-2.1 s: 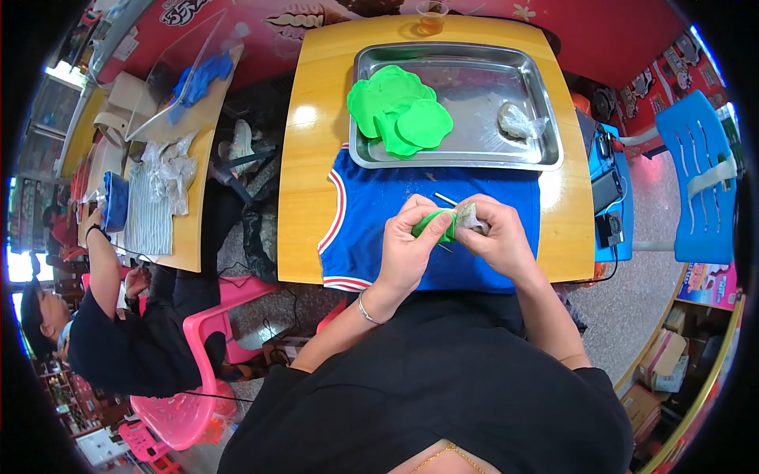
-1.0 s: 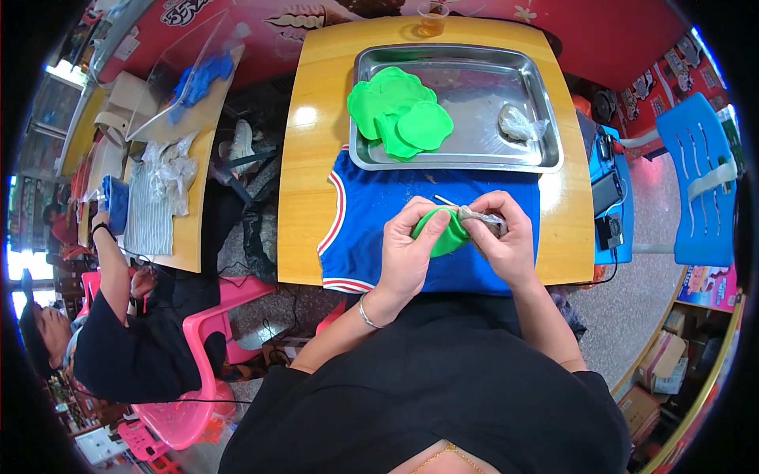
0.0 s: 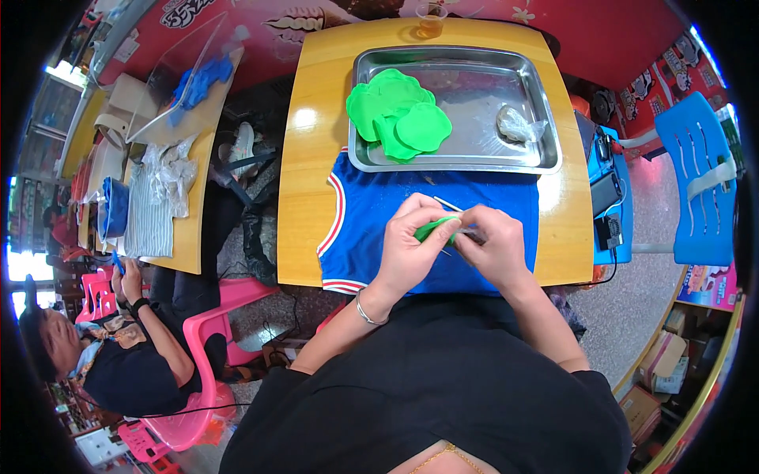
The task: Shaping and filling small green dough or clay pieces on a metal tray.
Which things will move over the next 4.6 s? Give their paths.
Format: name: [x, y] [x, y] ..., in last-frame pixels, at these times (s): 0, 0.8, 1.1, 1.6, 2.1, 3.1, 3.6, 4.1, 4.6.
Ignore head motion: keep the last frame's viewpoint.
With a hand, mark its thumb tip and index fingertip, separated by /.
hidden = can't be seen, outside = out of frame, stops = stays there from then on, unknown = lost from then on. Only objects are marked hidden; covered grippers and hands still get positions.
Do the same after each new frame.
green fabric pouch: [434, 229] [426, 221] [423, 225] [428, 233] [415, 232] [445, 243] [448, 249] [443, 249] [440, 242]
left hand: [458, 223]/[461, 216] [444, 218]/[435, 200] [445, 223]/[437, 213] [444, 226]/[441, 223] [429, 214]/[429, 210] [454, 228]/[455, 218] [456, 231]/[459, 220] [452, 229]/[457, 216] [447, 225]/[452, 211]
right hand: [458, 234]/[464, 226] [455, 223]/[458, 214] [455, 227]/[457, 214] [457, 223]/[462, 218] [464, 210]/[458, 191] [482, 213]/[475, 182] [489, 203]/[483, 183] [484, 199]/[479, 176] [491, 200]/[482, 174]

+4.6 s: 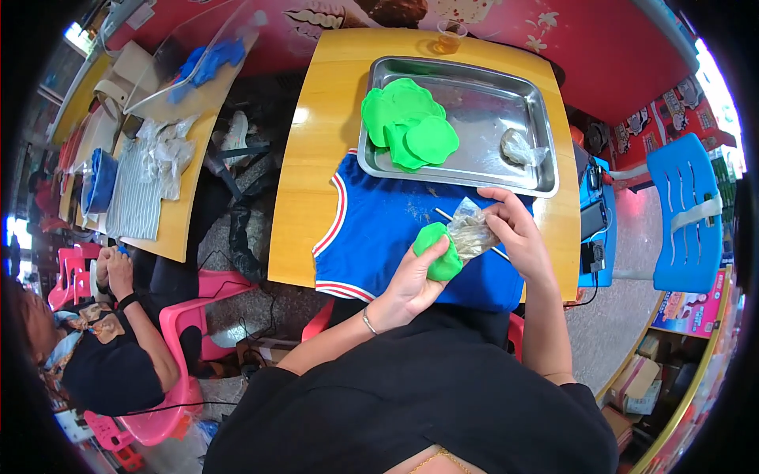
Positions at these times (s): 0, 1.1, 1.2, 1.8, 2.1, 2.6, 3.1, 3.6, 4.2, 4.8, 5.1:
green fabric pouch: [438, 251] [432, 255] [430, 257] [419, 246] [420, 244] [415, 239] [420, 244] [420, 245] [416, 243] [414, 243] [419, 237]
small plastic packet of filling: [471, 232] [467, 253] [466, 246] [460, 241] [457, 240] [454, 252] [452, 241] [449, 245] [451, 241] stops
left hand: [448, 235]/[451, 223] [430, 233]/[444, 228] [430, 231]/[448, 229] [421, 224]/[423, 224] [427, 224]/[426, 229] [428, 223]/[423, 230] [438, 238]/[435, 234] [428, 227]/[426, 227] [431, 233]/[427, 235] [434, 239]/[434, 229] [434, 239]/[421, 213]
right hand: [492, 216]/[486, 190] [468, 243]/[472, 235] [462, 246]/[470, 239] [449, 239]/[449, 229] [450, 242]/[448, 230] [449, 247]/[446, 240] [440, 241]/[450, 230] [451, 225]/[449, 220] [444, 237]/[446, 227] [435, 234]/[445, 224] [438, 233]/[436, 222]

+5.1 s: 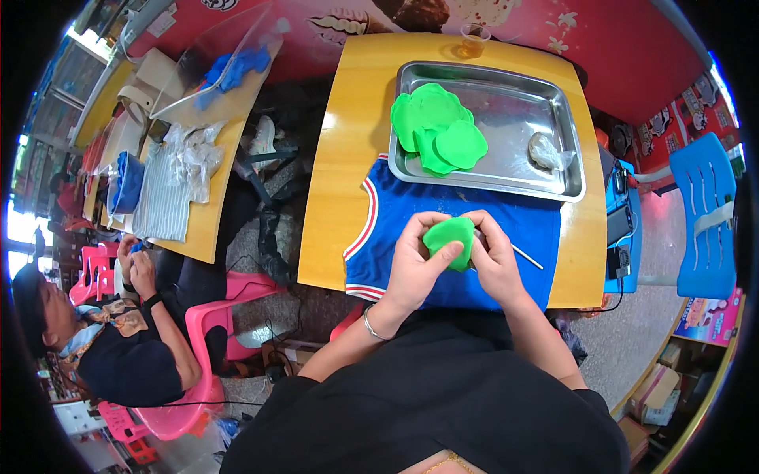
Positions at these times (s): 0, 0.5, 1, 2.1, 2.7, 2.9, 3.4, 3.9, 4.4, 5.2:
green fabric pouch: [449, 241] [455, 246] [441, 255] [436, 249] [440, 249] [439, 246] [442, 243] [447, 247] [458, 242] [483, 231]
small plastic packet of filling: [479, 239] [485, 239] [468, 257] [471, 251] [472, 252] [468, 252] [467, 234] hidden hidden hidden
left hand: [465, 242]/[451, 216] [466, 242]/[452, 216] [448, 235]/[456, 232] [456, 240]/[461, 237] [450, 233]/[446, 238] [453, 232]/[450, 236] [447, 225]/[449, 223] [468, 239]/[465, 234] [471, 239]/[467, 230] [483, 225]/[482, 218]
right hand: [468, 236]/[466, 225] [471, 233]/[470, 224] [471, 265]/[468, 246] [467, 254]/[466, 243] [468, 252]/[468, 242] [468, 251]/[468, 243] [470, 245]/[478, 231] [471, 244]/[475, 235] [480, 238]/[484, 228] [503, 227]/[508, 221]

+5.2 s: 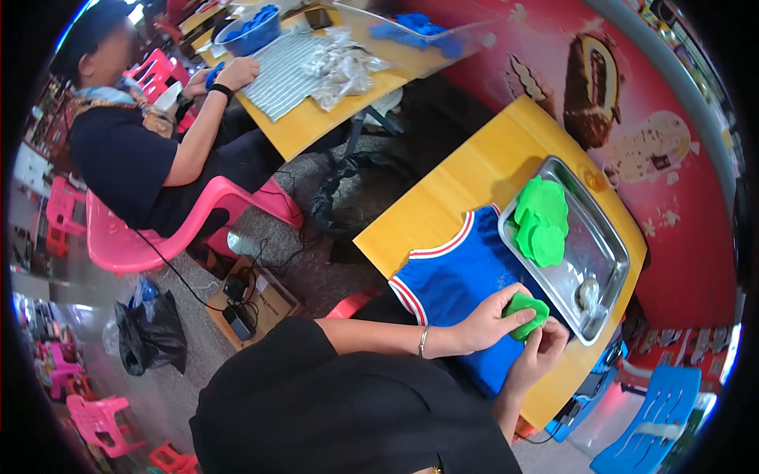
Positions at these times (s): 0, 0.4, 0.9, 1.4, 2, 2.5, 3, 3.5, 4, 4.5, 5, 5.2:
green fabric pouch: [527, 315] [531, 320] [521, 311] [519, 313] [514, 312] [513, 317] [522, 322] [523, 362] [527, 451] [450, 450] hidden hidden
left hand: [536, 312]/[535, 306] [546, 320]/[545, 310] [536, 303]/[534, 302] [528, 307]/[531, 300] [519, 300]/[524, 300] [519, 305]/[525, 304] [515, 306]/[525, 305] [520, 324]/[532, 332] [524, 458]/[530, 449] outside outside outside
right hand: [538, 323]/[545, 321] [534, 333]/[538, 319] [515, 327]/[531, 326] [512, 332]/[527, 319] [514, 327]/[525, 322] [520, 329]/[526, 326] [537, 322]/[536, 332] [539, 356]/[542, 361] [539, 453]/[528, 452] [458, 451]/[453, 456] [471, 458]/[465, 465] [514, 454]/[509, 458]

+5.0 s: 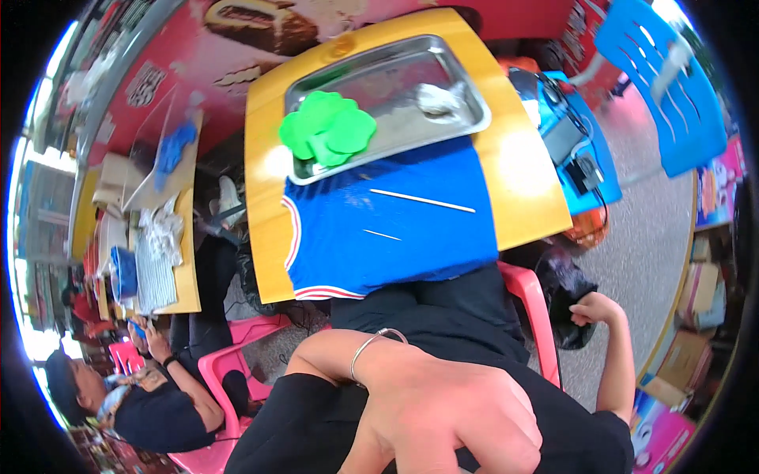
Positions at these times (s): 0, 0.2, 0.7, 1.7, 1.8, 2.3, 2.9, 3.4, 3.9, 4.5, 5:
green fabric pouch: [351, 132] [351, 132] [350, 137] [354, 215] [358, 225] [352, 234] [359, 221] [354, 203] [361, 193] [349, 201] [361, 209]
left hand: outside [194, 444]/outside [192, 405]/[220, 394] [372, 227]/[348, 217] [367, 225]/[348, 221] [358, 228]/[345, 226] [359, 226]/[354, 228] [359, 220]/[347, 219] [357, 210]/[349, 206] [351, 203]/[346, 204] [366, 215]/[361, 217]
right hand: [575, 305]/[580, 315] [589, 269]/[591, 276] [358, 122]/[346, 116] [358, 211]/[357, 188] [356, 221]/[359, 199] [359, 227]/[358, 220] [371, 216]/[369, 207] [366, 216]/[363, 210] [370, 208]/[369, 190] [363, 213]/[363, 199] [374, 203]/[373, 190]

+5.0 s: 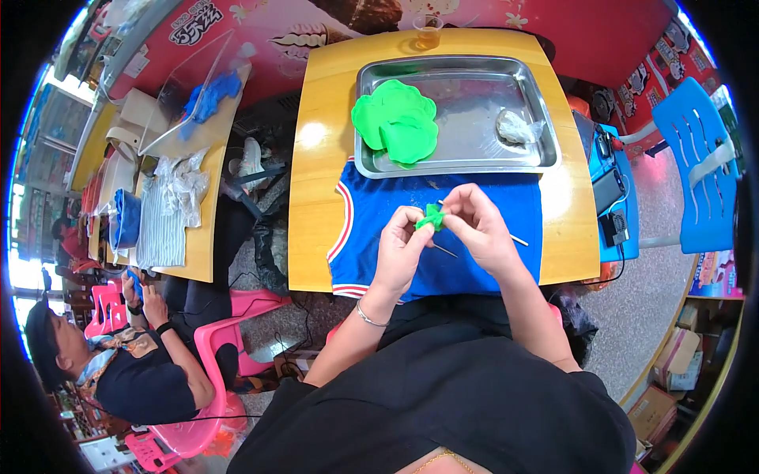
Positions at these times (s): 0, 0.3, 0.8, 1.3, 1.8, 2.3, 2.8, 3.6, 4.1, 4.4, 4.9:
green fabric pouch: [432, 218] [426, 219] [428, 221] [432, 222] [412, 221] [415, 225] [414, 231] [416, 237] [414, 223] [423, 233] [428, 244]
left hand: [436, 225]/[430, 227] [424, 213]/[428, 210] [429, 223]/[430, 223] [430, 228]/[430, 225] [403, 217]/[411, 219] [411, 220]/[413, 217] [408, 224]/[413, 222] [410, 227]/[418, 227] [428, 231]/[421, 224] [433, 251]/[422, 239] [429, 256]/[428, 252]
right hand: [448, 216]/[451, 203] [435, 238]/[436, 220] [442, 216]/[442, 202] [439, 214]/[439, 202] [433, 221]/[423, 210] [424, 218]/[428, 218] [421, 213]/[425, 213] [425, 224]/[430, 222] [429, 224]/[435, 220] [432, 217]/[438, 216] [437, 211]/[441, 216]

